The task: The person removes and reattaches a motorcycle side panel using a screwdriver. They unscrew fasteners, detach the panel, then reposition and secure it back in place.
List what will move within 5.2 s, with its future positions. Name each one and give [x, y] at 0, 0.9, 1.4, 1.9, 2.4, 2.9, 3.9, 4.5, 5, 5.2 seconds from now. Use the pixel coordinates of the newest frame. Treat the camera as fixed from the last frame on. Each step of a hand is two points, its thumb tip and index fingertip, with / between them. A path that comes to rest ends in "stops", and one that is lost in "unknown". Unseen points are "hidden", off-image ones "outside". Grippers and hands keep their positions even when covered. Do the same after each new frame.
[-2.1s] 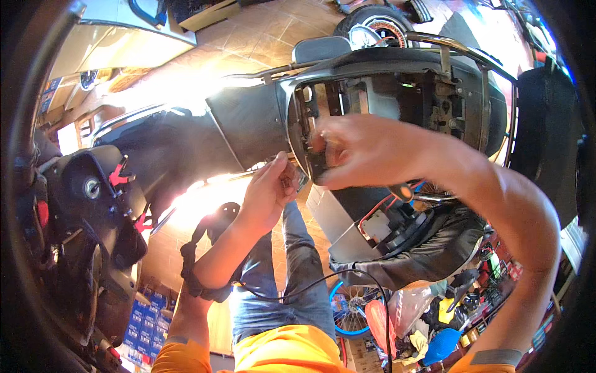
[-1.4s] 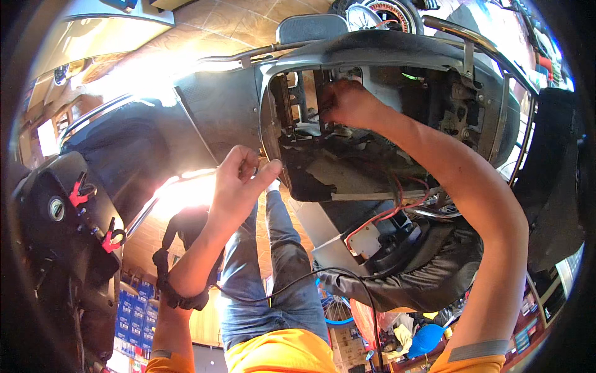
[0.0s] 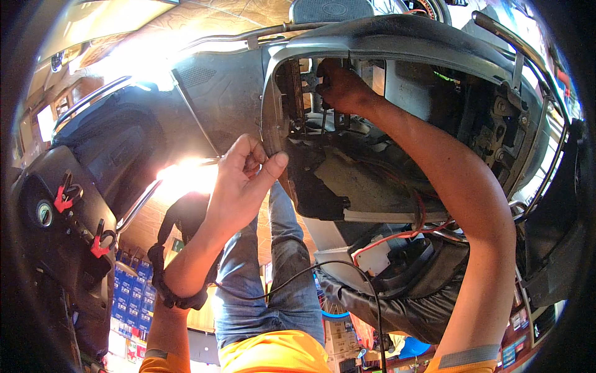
right hand: [318, 89]/[320, 75] [310, 89]/[319, 74] [300, 91]/[319, 84] [310, 89]/[319, 87] [311, 83]/[323, 79] [314, 79]/[324, 75] [315, 87]/[326, 83] [303, 84]/[319, 87] [318, 86]/[325, 80] [315, 73]/[317, 65]

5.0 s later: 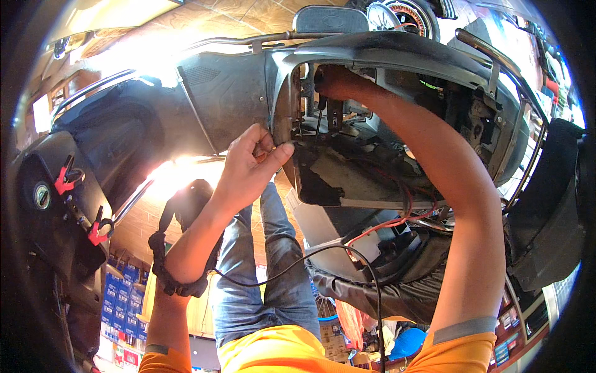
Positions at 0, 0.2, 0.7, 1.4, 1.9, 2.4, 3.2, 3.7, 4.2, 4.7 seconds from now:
black and orange screwdriver: [321, 108] [321, 107] [305, 137] hidden hidden hidden hidden [227, 204] [245, 148] [257, 144]
left hand: [289, 148]/[265, 154] [288, 146]/[265, 154] [292, 148]/[268, 154] [298, 149]/[273, 153] [301, 147]/[275, 150] [302, 147]/[279, 148] [248, 228]/[262, 227] [217, 207]/[224, 207] [231, 154]/[234, 156] [240, 145]/[244, 142]
right hand: [313, 91]/[320, 86] [311, 79]/[313, 72] [316, 142]/[318, 136] [307, 147]/[306, 140] [303, 146]/[303, 139] [305, 142]/[305, 133] [253, 284]/[245, 272] [209, 196]/[218, 177] [243, 153]/[259, 141] [249, 174]/[257, 168]

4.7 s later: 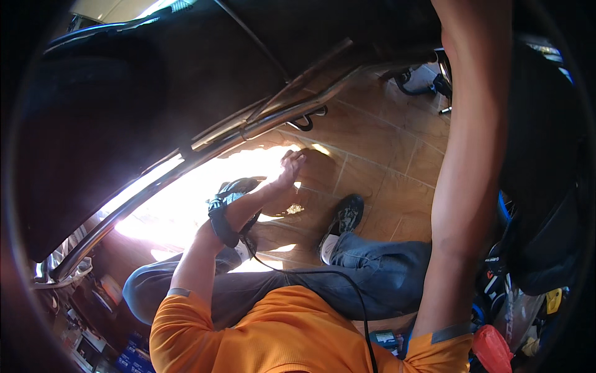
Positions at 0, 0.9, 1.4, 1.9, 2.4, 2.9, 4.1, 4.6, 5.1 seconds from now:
left hand: [299, 164]/[305, 157] outside outside outside outside outside outside outside outside

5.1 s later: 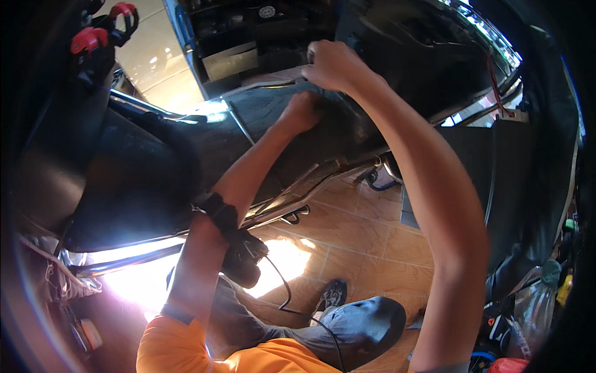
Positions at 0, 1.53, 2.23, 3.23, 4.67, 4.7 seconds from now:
black and orange screwdriver: [322, 91] [318, 259] stops
black plastic scooter panel: [289, 145] [289, 145] [289, 145] [269, 141] [240, 138] [241, 139]
metal T-handle socket wrench: [252, 143] [250, 145] [355, 249] [337, 250] stops
left hand: [321, 108]/[324, 104] [269, 260]/[267, 257] [312, 248]/[307, 231] [297, 190]/[284, 170] [274, 181]/[272, 163] [279, 185]/[277, 166]
right hand: [312, 68]/[314, 65] [279, 188]/[284, 178] [363, 262]/[363, 259] [342, 147]/[341, 150] [314, 101]/[321, 99] [322, 106]/[328, 104]

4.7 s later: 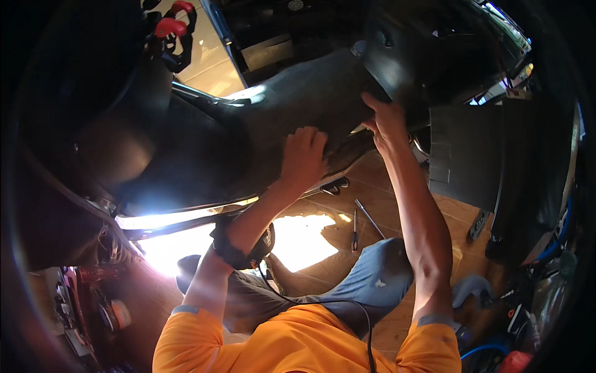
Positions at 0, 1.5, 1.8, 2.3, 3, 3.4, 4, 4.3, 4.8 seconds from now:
black plastic scooter panel: [309, 109] [450, 146] [475, 218] [403, 216] [359, 214] [339, 192] stops
left hand: [324, 158]/[324, 140] [384, 276]/[392, 264] [384, 292]/[394, 282] [383, 286]/[389, 275] [385, 291]/[395, 276] [359, 198]/[360, 187] [357, 164]/[354, 139] [366, 160]/[360, 136] [372, 156]/[367, 141]
right hand: [361, 90]/[365, 88] [565, 237]/[568, 223] unknown

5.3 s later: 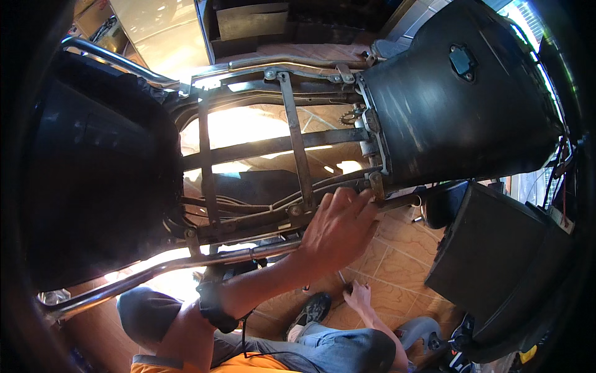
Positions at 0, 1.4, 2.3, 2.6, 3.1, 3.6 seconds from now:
metal T-handle socket wrench: [341, 277] [346, 269] [461, 195] [441, 166] [448, 151] [448, 168]
left hand: [372, 225]/[373, 210] [343, 220]/[358, 182] [359, 169]/[386, 157] [358, 165]/[387, 154] [442, 21]/[456, 40] [550, 90]/[542, 103]
right hand: [346, 291]/[351, 288] [350, 291]/[348, 295] [537, 214]/[530, 199] [528, 160]/[516, 162] [489, 104]/[481, 97] [506, 67]/[503, 78]

